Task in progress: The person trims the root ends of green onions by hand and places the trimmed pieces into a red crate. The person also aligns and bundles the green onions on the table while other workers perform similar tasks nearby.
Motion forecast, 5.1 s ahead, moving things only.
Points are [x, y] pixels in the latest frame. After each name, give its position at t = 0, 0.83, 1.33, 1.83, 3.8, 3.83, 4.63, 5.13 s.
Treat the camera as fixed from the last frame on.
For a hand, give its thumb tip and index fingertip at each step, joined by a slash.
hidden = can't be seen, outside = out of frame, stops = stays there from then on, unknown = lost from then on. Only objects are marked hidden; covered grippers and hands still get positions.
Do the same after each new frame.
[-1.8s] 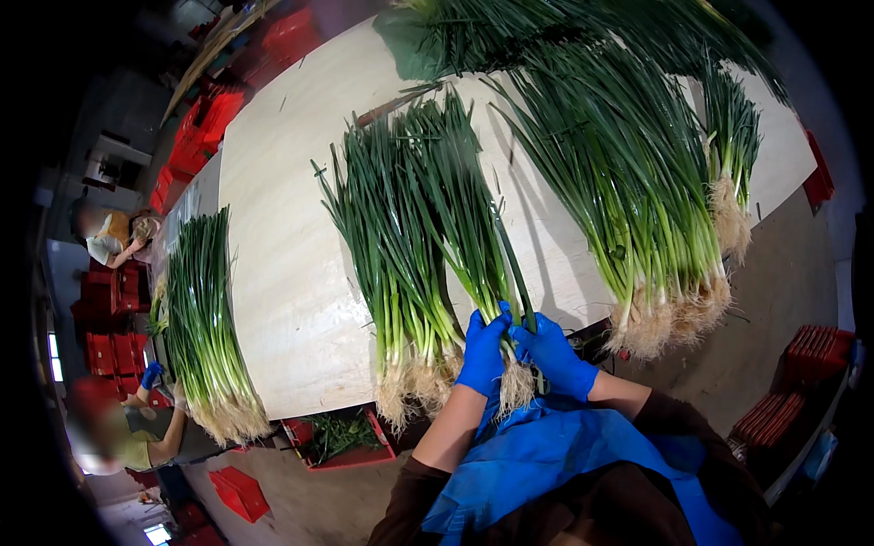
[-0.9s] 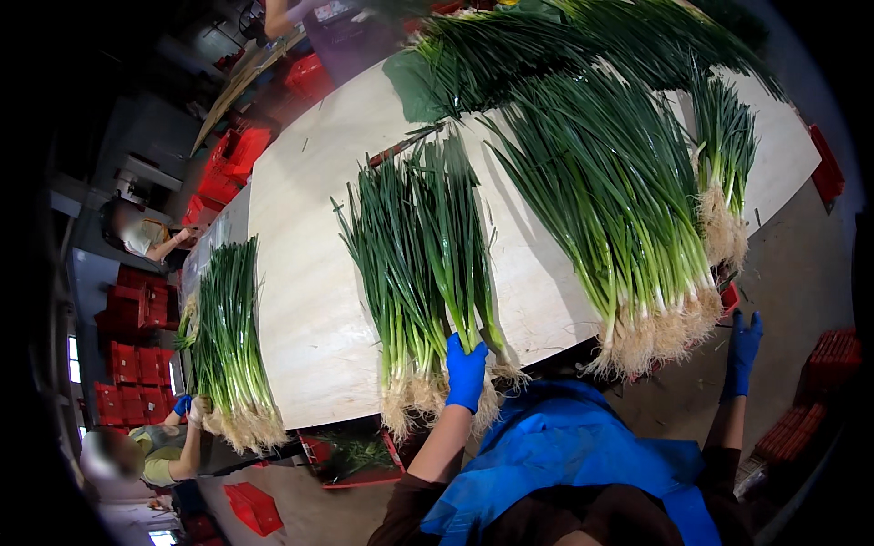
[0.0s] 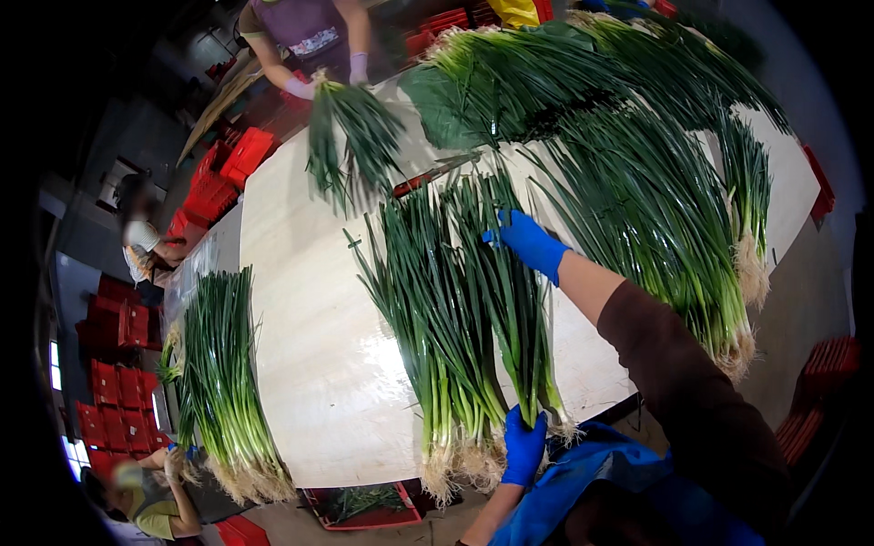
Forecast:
left hand: [544, 414]/[530, 403] [541, 412]/[524, 395] [516, 405]/[484, 387] [496, 403]/[461, 382] [541, 386]/[511, 355] [542, 385]/[517, 355] [461, 392]/[418, 383] [449, 431]/[391, 403]
right hand: [494, 230]/[492, 219] [558, 164]/[551, 173] [774, 320]/[777, 301] [666, 318]/[666, 297] [551, 390]/[543, 386] [549, 391]/[541, 386] [490, 411]/[491, 394] [441, 474]/[436, 457]

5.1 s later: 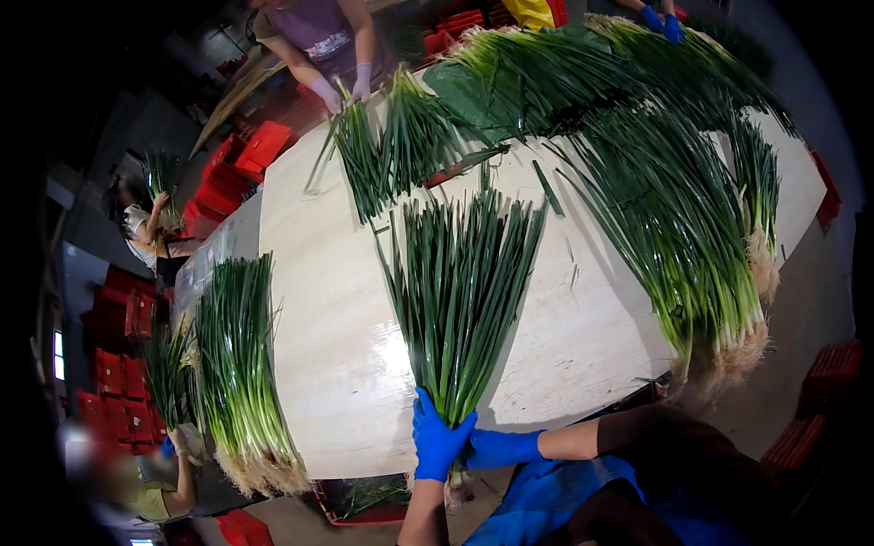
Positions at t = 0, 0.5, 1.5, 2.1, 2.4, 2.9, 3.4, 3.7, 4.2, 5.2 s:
bundle of trimmed green onions: [455, 334] [454, 337] [451, 335] [452, 334] [448, 322] [456, 322] [449, 328] [449, 324] [447, 325] [438, 324]
left hand: [475, 418]/[417, 391] [472, 430]/[420, 399] [479, 431]/[425, 402] [479, 432]/[423, 400] [509, 390]/[451, 354] [522, 354]/[495, 313] [523, 353]/[504, 314] [524, 352]/[504, 313] [510, 348]/[478, 309] [452, 332]/[425, 316]
right hand: [464, 464]/[458, 448] [509, 378]/[508, 375] [467, 218]/[480, 221] [479, 169]/[483, 167] [535, 235]/[541, 238] [538, 267]/[535, 262] [509, 271]/[509, 268] [499, 277]/[500, 272] [535, 293]/[534, 288] [477, 241]/[477, 240]

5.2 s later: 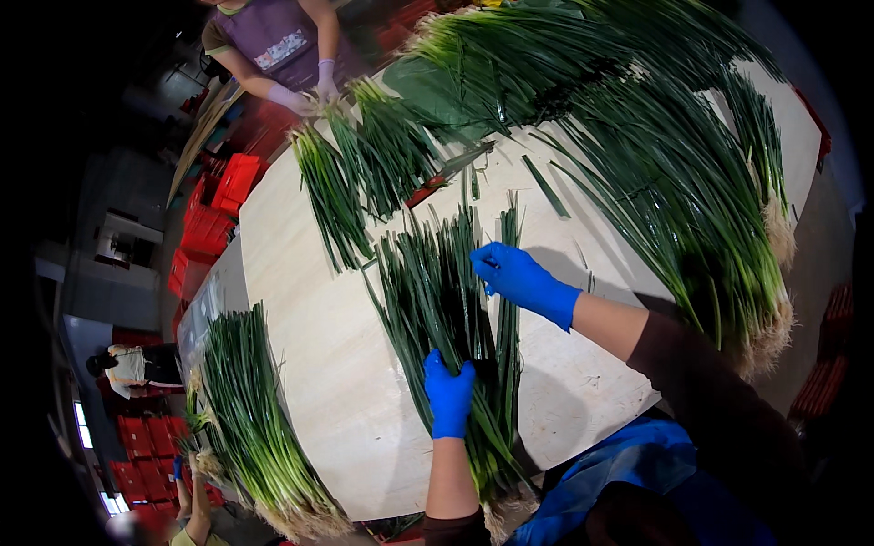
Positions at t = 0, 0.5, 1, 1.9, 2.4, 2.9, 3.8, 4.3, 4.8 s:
bundle of trimmed green onions: [451, 355] [451, 361] [453, 359] [450, 347] [447, 347] [446, 349] [454, 371] [427, 370] [455, 390]
left hand: [467, 363]/[436, 349] [478, 353]/[442, 337] [490, 352]/[434, 332] [501, 354]/[443, 329] [498, 354]/[443, 330] [498, 353]/[445, 330] [432, 429]/[402, 421] [449, 413]/[420, 404] [584, 388]/[547, 362]
right hand: [479, 265]/[477, 262] [522, 315]/[509, 297] [496, 309]/[496, 288] [476, 254]/[490, 246] [476, 249]/[483, 252] [482, 219]/[481, 221] [512, 405]/[519, 382] [457, 377]/[459, 354] [722, 326]/[744, 286]

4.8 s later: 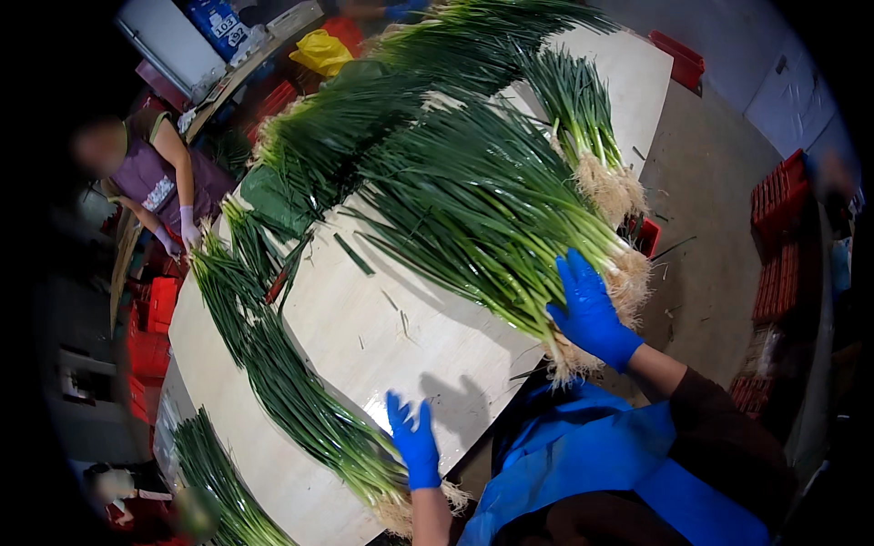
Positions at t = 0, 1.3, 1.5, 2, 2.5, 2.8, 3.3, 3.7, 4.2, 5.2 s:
bunch of long green onions: hidden [430, 307] [429, 308] [387, 339] [402, 326] [398, 334] [399, 323] stops
handful of green onions: hidden hidden hidden hidden hidden hidden [379, 366] [367, 389] [374, 386] [359, 389]
left hand: [426, 407]/[390, 395] [464, 358]/[458, 349] [468, 352]/[462, 343] [459, 402]/[442, 384] [451, 388]/[448, 386] [448, 389]/[445, 384] [438, 411]/[434, 400] [417, 425]/[428, 406] [430, 424]/[436, 406] [417, 401]/[416, 397]
right hand: [547, 310]/[553, 265] [493, 354]/[497, 319] [475, 360]/[482, 339] [456, 412]/[446, 360] [472, 355]/[475, 315] [465, 381]/[452, 347] [463, 416]/[455, 398] [452, 435]/[442, 417] [410, 384]/[412, 378] [667, 224]/[662, 219]

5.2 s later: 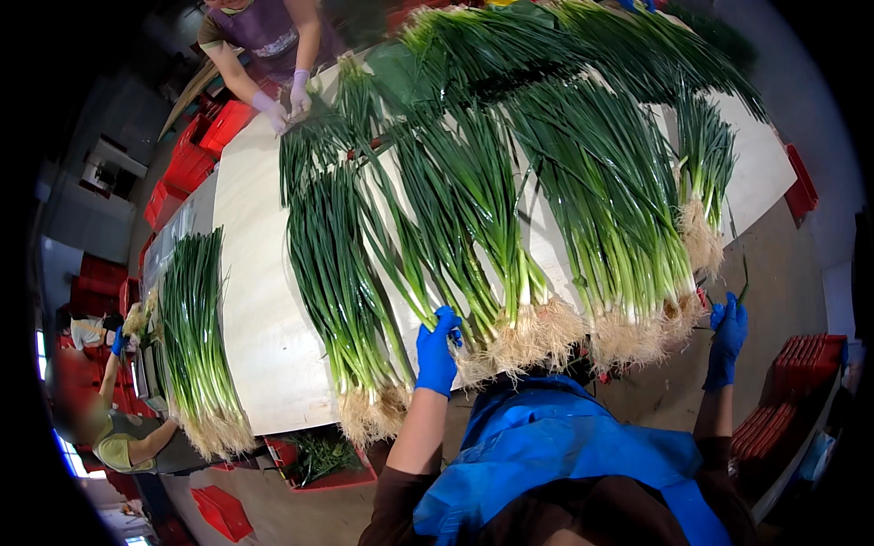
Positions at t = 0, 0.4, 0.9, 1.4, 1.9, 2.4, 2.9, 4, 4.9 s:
handful of green onions: [403, 273] [414, 266] [412, 268] [429, 273] [438, 272] [415, 275] [410, 297] [416, 293] [406, 304]
left hand: [451, 315]/[450, 311] [465, 317]/[458, 311] [462, 319]/[460, 309] [457, 316]/[463, 302] [488, 331]/[487, 313] [467, 362]/[470, 334] [452, 353]/[456, 339] [463, 356]/[473, 343] [448, 364]/[456, 355]
right hand: [729, 302]/[726, 297] [664, 302]/[670, 282] [495, 295]/[518, 260] [476, 329]/[480, 309] [490, 298]/[500, 295] [402, 278]/[406, 250] [442, 327]/[447, 329] [434, 299]/[452, 280] [495, 197]/[493, 196]

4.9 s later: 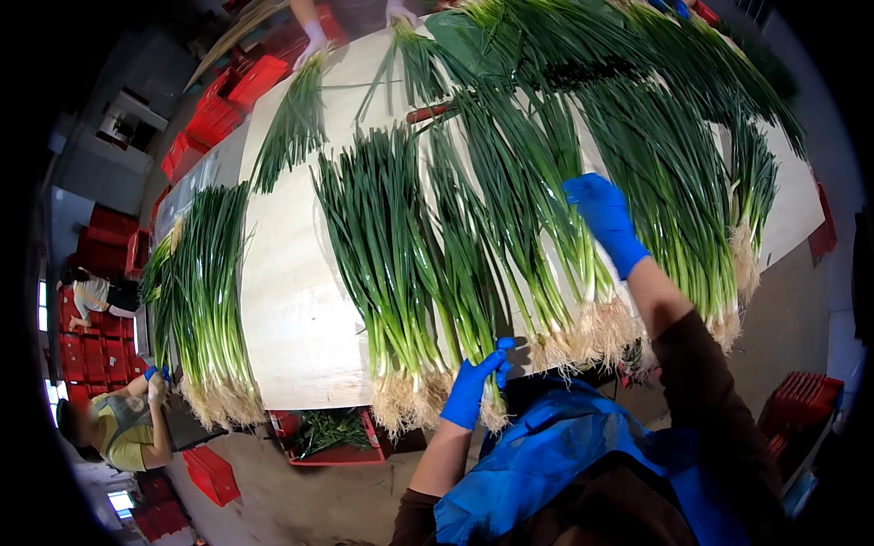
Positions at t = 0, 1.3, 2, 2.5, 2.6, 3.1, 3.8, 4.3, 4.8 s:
handful of green onions: [462, 287] [474, 306] [467, 317] [471, 322] [470, 323] [475, 320] [509, 320] [503, 330] [523, 330]
left hand: [503, 355]/[509, 347] [501, 423]/[500, 405] [485, 404]/[484, 381] [482, 420]/[484, 398] [481, 420]/[483, 398] [485, 431]/[486, 409] [498, 442]/[502, 417] [497, 445]/[500, 422] [492, 440]/[494, 425]
right hand: [570, 186]/[567, 184] [465, 324]/[452, 325] [494, 296]/[483, 291] [540, 261]/[520, 270] [552, 251]/[532, 261] [599, 211]/[592, 192] [571, 270]/[551, 246] [610, 254]/[596, 244] [624, 218]/[604, 225]

